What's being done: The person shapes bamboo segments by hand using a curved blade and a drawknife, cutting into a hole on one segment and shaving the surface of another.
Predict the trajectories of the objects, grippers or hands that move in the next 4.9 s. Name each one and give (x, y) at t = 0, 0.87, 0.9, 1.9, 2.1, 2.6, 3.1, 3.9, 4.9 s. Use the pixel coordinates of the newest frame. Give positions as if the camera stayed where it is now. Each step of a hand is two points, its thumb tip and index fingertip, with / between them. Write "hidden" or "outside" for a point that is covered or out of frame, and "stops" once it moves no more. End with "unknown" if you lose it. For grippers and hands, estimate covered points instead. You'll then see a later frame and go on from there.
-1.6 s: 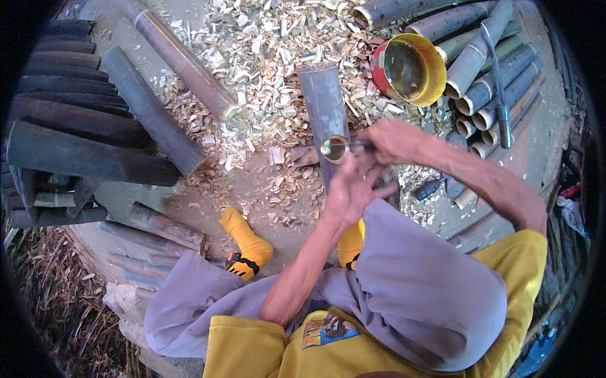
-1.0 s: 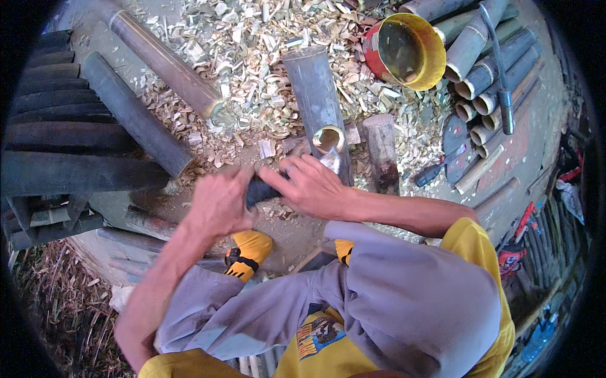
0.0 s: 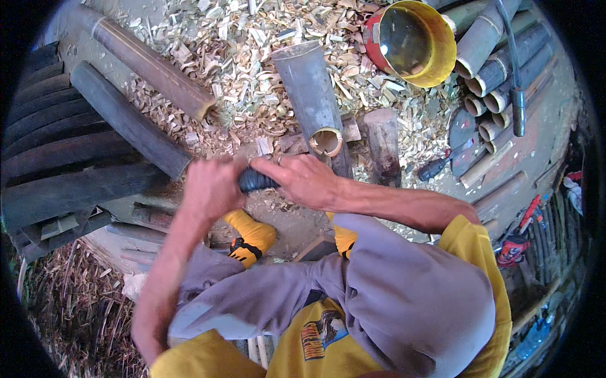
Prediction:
curved knife with black wrapped handle: (263, 178) (296, 210) (289, 206) (261, 149) (263, 174) (301, 209) (294, 127) (284, 206) (281, 145)
left hand: (235, 190)/(236, 172) (306, 216)/(296, 207) (301, 212)/(291, 203) (221, 149)/(224, 136) (239, 185)/(241, 172) (315, 213)/(306, 204) (257, 115)/(259, 103) (286, 221)/(280, 207) (244, 147)/(248, 130)
right hand: (283, 184)/(259, 163) (302, 197)/(307, 194) (296, 193)/(304, 191) (272, 154)/(260, 133) (286, 181)/(269, 166) (310, 194)/(314, 193) (298, 137)/(287, 116) (305, 196)/(294, 191) (300, 154)/(284, 133)

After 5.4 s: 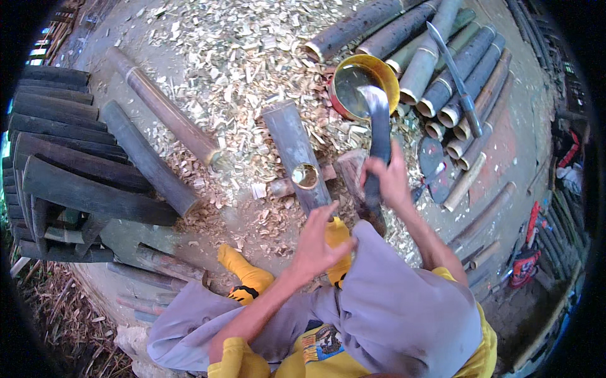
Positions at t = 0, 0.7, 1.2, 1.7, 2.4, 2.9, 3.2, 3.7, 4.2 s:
curved knife with black wrapped handle: (381, 140) (344, 195) (318, 162) (332, 170) (350, 196) (347, 187) (340, 208) (343, 176) (349, 181)
left hand: (354, 240)/(336, 203) (345, 179)/(346, 187) (306, 166)/(312, 156) (318, 166)/(332, 160) (335, 184)/(347, 192) (336, 179)/(351, 177) (330, 191)/(339, 200) (338, 167)/(347, 165) (352, 204)/(357, 189)
right hand: (367, 162)/(372, 154) (355, 218)/(357, 194) (333, 144)/(322, 137) (360, 165)/(354, 154) (371, 207)/(368, 196) (385, 183)/(363, 169) (354, 229)/(353, 211) (366, 180)/(361, 164) (375, 199)/(362, 188)

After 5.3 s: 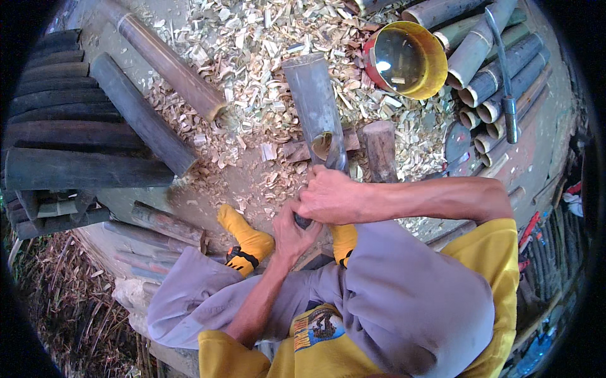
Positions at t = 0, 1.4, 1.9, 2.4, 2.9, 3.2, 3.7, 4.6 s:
curved knife with black wrapped handle: (305, 217) (255, 173) (279, 135) (290, 221) (259, 180) (269, 203) (289, 217) (256, 182)
left hand: (318, 218)/(304, 205) (250, 184)/(246, 166) (248, 128)/(255, 117) (296, 232)/(288, 217) (248, 195)/(249, 177) (267, 218)/(263, 201) (303, 218)/(290, 208) (257, 192)/(250, 177)
right hand: (318, 211)/(310, 203) (274, 173)/(261, 160) (285, 144)/(275, 116) (301, 214)/(286, 206) (279, 188)/(265, 168) (292, 202)/(273, 189) (300, 206)/(294, 205) (281, 178)/(260, 166)

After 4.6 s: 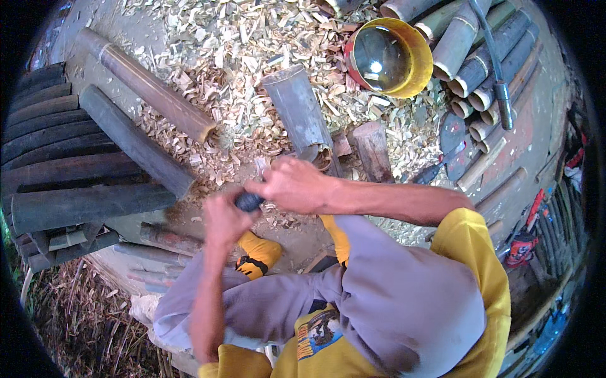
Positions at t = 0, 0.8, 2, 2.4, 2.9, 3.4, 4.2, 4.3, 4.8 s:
curved knife with black wrapped handle: (254, 198) (268, 187) (368, 160) (344, 150) (353, 152) (364, 157) (333, 149) (338, 133) (341, 169)
left hand: (256, 207)/(248, 193) (263, 215)/(254, 213) (364, 150)/(372, 151) (326, 142)/(343, 135) (339, 147)/(355, 135) (351, 148)/(367, 146) (319, 147)/(337, 132) (328, 142)/(351, 126) (344, 203)/(330, 175)
right hand: (278, 191)/(256, 182) (309, 195)/(289, 165) (392, 177)/(391, 158) (376, 136)/(361, 127) (391, 150)/(383, 135) (401, 168)/(396, 151) (364, 128)/(348, 121) (359, 112)/(344, 103) (353, 209)/(347, 184)

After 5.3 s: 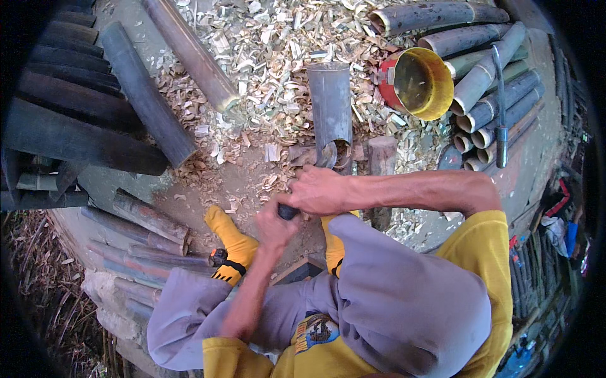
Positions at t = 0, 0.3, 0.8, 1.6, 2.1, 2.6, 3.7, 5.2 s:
curved knife with black wrapped handle: (290, 207) (276, 169) (280, 206) (276, 147) (273, 161) (318, 231) (393, 176) (344, 197)
left hand: (301, 213)/(288, 200) (259, 181)/(259, 164) (281, 211)/(275, 197) (247, 159)/(250, 146) (256, 186)/(251, 170) (325, 236)/(311, 225) (389, 225)/(386, 179) (351, 177)/(352, 192)
right hand: (303, 203)/(286, 194) (287, 181)/(275, 160) (295, 204)/(278, 194) (282, 170)/(276, 145) (285, 182)/(275, 162) (320, 222)/(312, 221) (394, 199)/(389, 156) (349, 218)/(348, 190)

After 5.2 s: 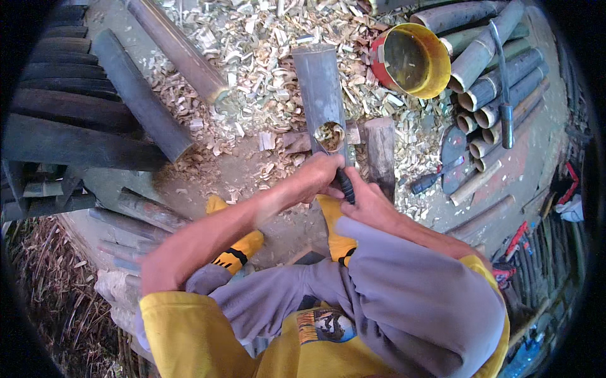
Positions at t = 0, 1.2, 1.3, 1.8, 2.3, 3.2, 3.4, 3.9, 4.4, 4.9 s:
curved knife with black wrapped handle: (343, 181) (341, 17) (341, 17) (341, 17) (341, 17) (341, 17) (341, 17) (341, 17) (327, 1) (414, 44)
long brown bamboo pole: (170, 40) (221, 108) (222, 121) (321, 80) hidden hidden hidden (172, 78) (159, 302) (163, 281)
left hand: (349, 161)/(351, 176) (224, 137)/(233, 131) (197, 110)/(208, 104) unknown
right hand: (348, 204)/(347, 174) (301, 205)/(301, 161) (320, 221)/(323, 173) (331, 164)/(347, 119) (397, 129)/(425, 92) unknown

